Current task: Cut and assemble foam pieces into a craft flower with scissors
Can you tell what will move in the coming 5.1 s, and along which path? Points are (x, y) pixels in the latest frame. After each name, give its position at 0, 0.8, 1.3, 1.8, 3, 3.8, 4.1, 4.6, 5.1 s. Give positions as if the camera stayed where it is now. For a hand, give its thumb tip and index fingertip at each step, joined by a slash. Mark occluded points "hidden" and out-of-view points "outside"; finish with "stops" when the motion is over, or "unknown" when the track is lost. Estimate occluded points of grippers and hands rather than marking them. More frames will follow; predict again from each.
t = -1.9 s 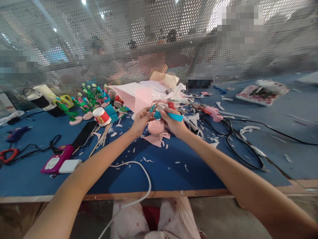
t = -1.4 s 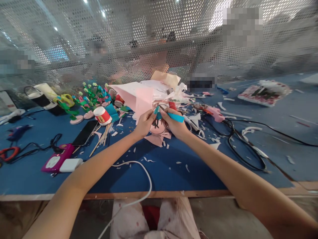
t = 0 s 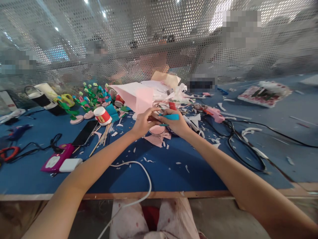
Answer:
teal ribbon strip: (168, 118) (162, 115) (158, 112) (158, 113) (159, 116) (157, 114) (158, 114) (156, 114) (156, 112)
left hand: (161, 122)/(161, 111) (160, 120)/(161, 111) (157, 116)/(157, 107) (157, 117)/(159, 109) (160, 118)/(165, 119) (158, 117)/(164, 112) (156, 114)/(163, 109) (152, 109)/(162, 111) (159, 111)/(156, 120)
right hand: (157, 117)/(166, 120) (166, 107)/(165, 115) (161, 111)/(165, 117) (158, 118)/(159, 120) (160, 114)/(163, 122) (159, 113)/(164, 126) (162, 111)/(162, 124) (161, 113)/(161, 123) (159, 113)/(161, 123)

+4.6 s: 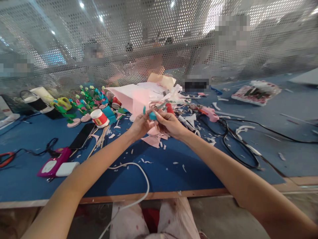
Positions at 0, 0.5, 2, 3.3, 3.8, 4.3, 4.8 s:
left hand: (147, 111)/(158, 112) (154, 112)/(152, 121) (154, 116)/(163, 108) (154, 117)/(155, 110) (148, 112)/(156, 106) (149, 114)/(150, 117) (150, 114)/(148, 123)

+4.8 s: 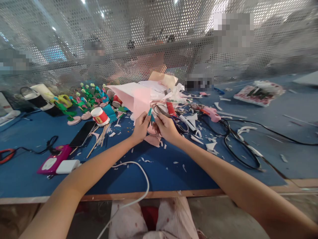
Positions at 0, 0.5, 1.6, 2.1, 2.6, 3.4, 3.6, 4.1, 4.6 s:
left hand: (152, 113)/(149, 122) (152, 114)/(150, 123) (157, 114)/(152, 125) (156, 113)/(154, 122) (157, 116)/(153, 124) (157, 113)/(152, 125) (157, 113)/(153, 125) (158, 116)/(152, 125) (153, 112)/(152, 122)
right hand: (154, 116)/(157, 124) (153, 118)/(157, 126) (151, 123)/(156, 119) (153, 121)/(157, 116) (153, 121)/(157, 117) (152, 122)/(153, 115) (153, 122)/(153, 116) (151, 124)/(157, 120) (155, 118)/(156, 120)

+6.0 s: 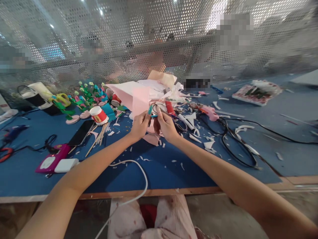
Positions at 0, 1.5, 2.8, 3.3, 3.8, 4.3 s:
left hand: (152, 111)/(149, 122) (147, 108)/(150, 112) (155, 112)/(148, 122) (155, 113)/(153, 122) (154, 114)/(150, 122) (151, 113)/(147, 121)
right hand: (159, 111)/(157, 122) (157, 110)/(159, 118) (151, 120)/(154, 115) (151, 120)/(155, 114) (150, 123)/(153, 119) (152, 116)/(155, 125)

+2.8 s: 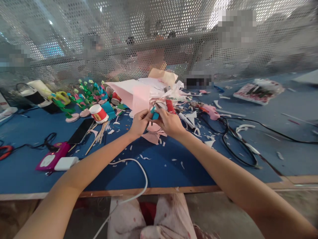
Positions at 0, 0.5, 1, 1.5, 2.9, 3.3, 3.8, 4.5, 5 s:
teal ribbon strip: (155, 115) (156, 115) (154, 117) (151, 112) (152, 115) (149, 117) stops
left hand: (155, 111)/(148, 121) (155, 111)/(153, 121) (154, 113)/(150, 120) (151, 112)/(147, 120) (150, 113)/(149, 121) (146, 115)/(148, 121) (146, 116)/(148, 122) (147, 117)/(148, 124) (148, 117)/(148, 124)
right hand: (151, 118)/(154, 113) (152, 118)/(155, 112) (150, 121)/(153, 117) (152, 115)/(155, 124) (156, 111)/(156, 119) (154, 114)/(154, 122) (155, 114)/(154, 123) (154, 115)/(155, 123) (154, 117)/(155, 125)

